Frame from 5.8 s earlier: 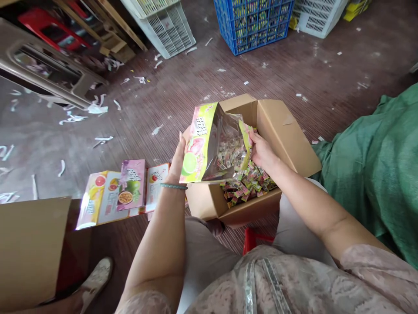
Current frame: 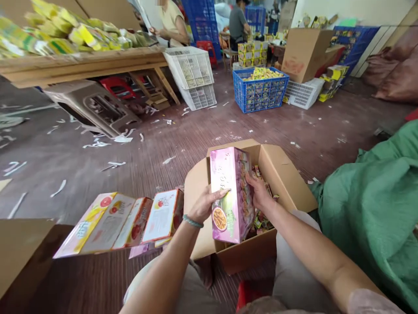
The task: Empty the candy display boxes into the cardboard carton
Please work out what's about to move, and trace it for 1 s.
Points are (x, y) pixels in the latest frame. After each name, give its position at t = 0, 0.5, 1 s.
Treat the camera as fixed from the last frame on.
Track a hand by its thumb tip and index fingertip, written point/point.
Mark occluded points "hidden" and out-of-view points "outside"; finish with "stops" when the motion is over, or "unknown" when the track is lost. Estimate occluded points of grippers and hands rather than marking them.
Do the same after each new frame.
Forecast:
pink passion fruit candy display box: (231, 194) (244, 184) (233, 186)
right hand: (242, 173)/(240, 172) (252, 166)/(245, 172) (232, 202)/(236, 197)

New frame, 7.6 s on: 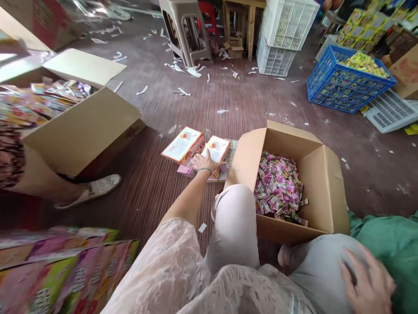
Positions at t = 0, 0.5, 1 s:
peach-colored candy display box: (216, 152) (213, 147) (303, 170)
left hand: (227, 163)/(207, 152) (213, 150)/(209, 148) (291, 168)/(284, 169)
right hand: (345, 261)/(347, 252) (332, 246)/(332, 234) (338, 161)/(313, 158)

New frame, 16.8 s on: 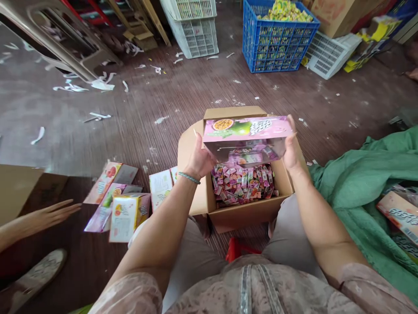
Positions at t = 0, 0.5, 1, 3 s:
pink passion fruit candy display box: (247, 140) (244, 143) (248, 122) outside
left hand: (200, 130)/(213, 126) (214, 138)/(221, 136) (215, 139)/(218, 144) (402, 294)/outside

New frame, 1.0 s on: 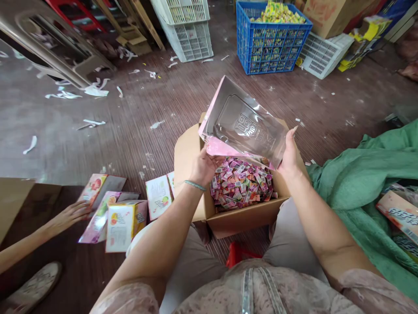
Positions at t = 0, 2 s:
pink passion fruit candy display box: (243, 125) outside
left hand: (210, 143)/(213, 148) (404, 295)/outside

